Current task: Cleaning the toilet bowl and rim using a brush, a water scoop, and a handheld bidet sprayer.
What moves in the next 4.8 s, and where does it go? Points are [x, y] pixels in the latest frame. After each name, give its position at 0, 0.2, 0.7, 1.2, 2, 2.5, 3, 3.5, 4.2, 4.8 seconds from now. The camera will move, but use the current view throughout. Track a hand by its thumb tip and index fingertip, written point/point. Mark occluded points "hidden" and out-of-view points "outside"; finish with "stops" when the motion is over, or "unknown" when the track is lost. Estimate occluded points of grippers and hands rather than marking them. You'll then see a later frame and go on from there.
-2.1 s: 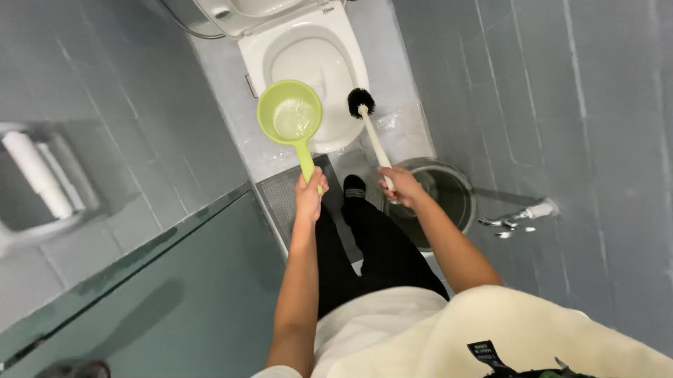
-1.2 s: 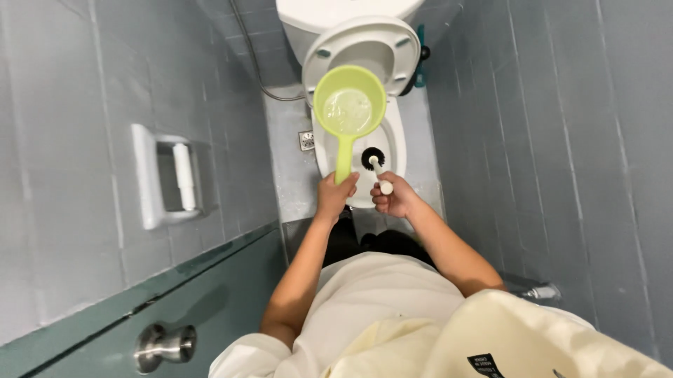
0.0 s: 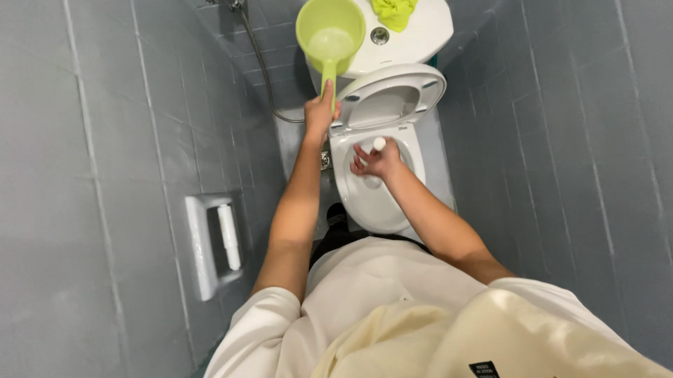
green plastic water scoop: [330, 38] [325, 37] [293, 33] outside outside outside outside outside hidden hidden
white toilet brush with black bristles: [379, 147] [369, 133] [347, 111] [334, 110] [339, 96] [334, 62] [347, 62] [338, 75] [389, 101] [401, 114]
chrome handheld bidet sprayer: [238, 6] [238, 6] [238, 6] [238, 6] [238, 6] outside outside [301, 51] [358, 108] [373, 126]
left hand: [330, 81]/[340, 105] [339, 78]/[343, 99] [303, 58]/[323, 71] [273, 65]/[285, 71] [273, 2]/[246, 0] outside outside [324, 50]/[298, 51] [366, 116]/[355, 114] [373, 129]/[367, 129]
right hand: [380, 139]/[377, 149] [372, 126]/[365, 132] [348, 103]/[344, 110] [339, 105]/[332, 109] [333, 54]/[317, 58] [334, 37]/[324, 35] [349, 44]/[343, 43] [338, 69]/[340, 80] [399, 120]/[405, 130] [409, 133]/[413, 143]

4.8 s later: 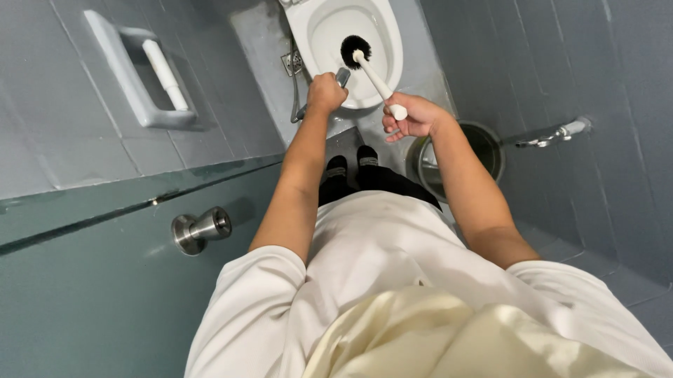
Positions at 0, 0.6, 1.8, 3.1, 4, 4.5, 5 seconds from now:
white toilet brush with black bristles: [372, 76] [369, 78] [364, 92] [364, 76] [373, 86] [379, 78] [431, 34]
chrome handheld bidet sprayer: [342, 78] [333, 79] [335, 75] [324, 84] [343, 82] [358, 78] [404, 56]
left hand: [342, 89]/[336, 88] [333, 91]/[328, 90] [333, 90]/[330, 88] [322, 96]/[319, 94] [343, 95]/[337, 94] [358, 90]/[351, 88] [405, 68]/[394, 68]
right hand: [385, 99]/[392, 110] [382, 99]/[387, 111] [397, 134]/[400, 123] [387, 93]/[380, 105] [392, 112]/[387, 125] [394, 117]/[399, 117] [453, 41]/[454, 41]

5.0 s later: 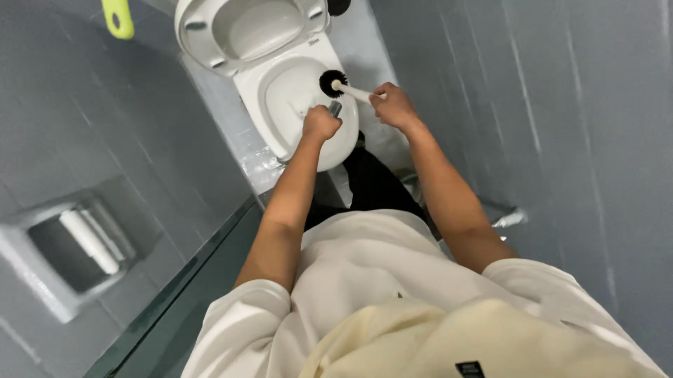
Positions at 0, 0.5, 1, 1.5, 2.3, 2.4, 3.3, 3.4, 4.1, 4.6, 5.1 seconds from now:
white toilet brush with black bristles: [352, 91] [410, 21] [406, 22] [408, 27] [381, 33] [377, 36] [401, 96] [402, 94] [397, 75] [400, 58] [385, 33]
chrome handheld bidet sprayer: [334, 109] [380, 46] [378, 46] [376, 54] [378, 77] [377, 80] [384, 108] [386, 109] [389, 110] [392, 105] [393, 101]
white toilet brush holder cup: hidden outside outside outside outside outside [400, 50] [402, 50] [408, 35] [408, 28] [408, 28]
left hand: [337, 120]/[329, 120] [384, 56]/[374, 59] [384, 56]/[377, 61] [381, 61]/[375, 66] [385, 82]/[377, 88] [384, 84]/[375, 91] [389, 114]/[383, 119] [391, 116]/[385, 120] [397, 115]/[388, 121] [398, 111]/[390, 117] [400, 107]/[393, 113]
right hand: [373, 98]/[377, 96] [424, 42]/[427, 46] [415, 45]/[416, 49] [416, 50]/[417, 53] [384, 51]/[383, 49] [378, 55]/[378, 51] [402, 119]/[403, 115] [404, 118]/[405, 113] [399, 101]/[399, 94] [400, 75]/[400, 73] [392, 71]/[391, 59]

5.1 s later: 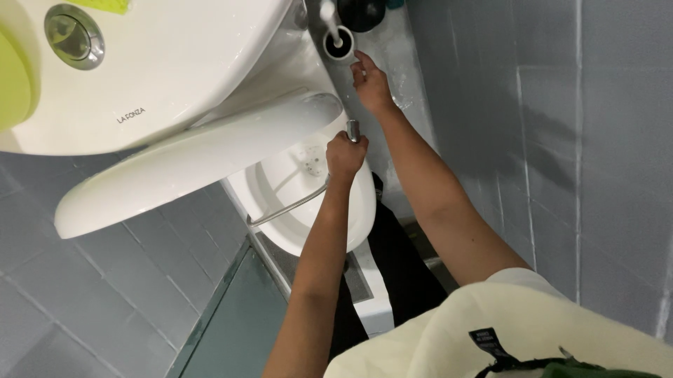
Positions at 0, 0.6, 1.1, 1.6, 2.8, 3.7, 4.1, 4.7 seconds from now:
chrome handheld bidet sprayer: [352, 130] [336, 129] [308, 173] [123, 283] outside outside outside outside
left hand: [362, 140]/[355, 147] [348, 138]/[337, 145] [316, 185]/[309, 189] [136, 292]/[136, 296] outside outside outside outside
right hand: [358, 73]/[356, 53] [358, 90]/[358, 84] [343, 144]/[338, 141] [127, 212]/[120, 208] outside outside/[64, 369] outside outside

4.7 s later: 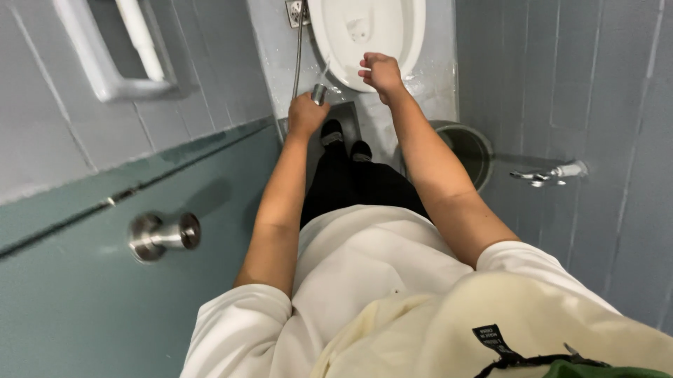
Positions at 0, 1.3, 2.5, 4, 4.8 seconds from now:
chrome handheld bidet sprayer: [318, 94] [350, 96] [375, 92] [384, 45] [344, 10]
left hand: [323, 105]/[320, 106] [349, 109]/[348, 109] [374, 104]/[369, 104] [387, 59]/[377, 62] [350, 24]/[342, 31]
right hand: [372, 59]/[362, 57] [397, 83]/[390, 81] [421, 80]/[413, 77] [437, 72]/[429, 66] [418, 40]/[410, 35]

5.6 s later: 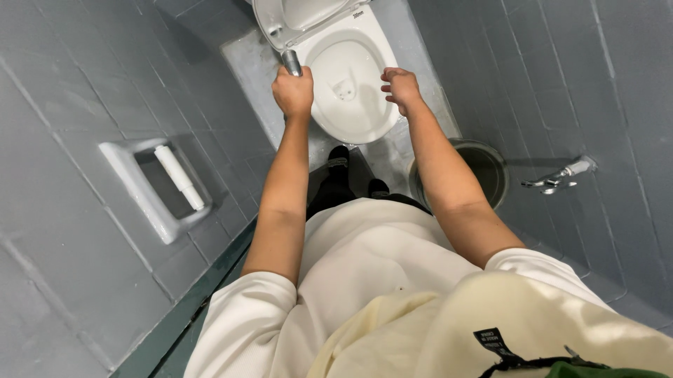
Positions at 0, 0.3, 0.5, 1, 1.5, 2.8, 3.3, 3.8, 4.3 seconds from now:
chrome handheld bidet sprayer: [291, 63] [291, 63] [290, 70] [294, 57] [311, 52] [343, 60] [333, 54] [278, 55] [274, 60]
left hand: [301, 68]/[297, 75] [300, 70]/[297, 79] [300, 77]/[296, 84] [303, 64]/[298, 73] [319, 59]/[311, 63] [349, 72]/[340, 74] [339, 64]/[332, 70] [288, 63]/[285, 71] [285, 69]/[282, 76]
right hand: [390, 74]/[382, 73] [382, 76]/[375, 75] [382, 76]/[375, 75] [382, 78]/[376, 78] [388, 81]/[381, 81] [392, 81]/[386, 81] [393, 82]/[388, 81] [386, 85]/[381, 86] [383, 89]/[379, 89]

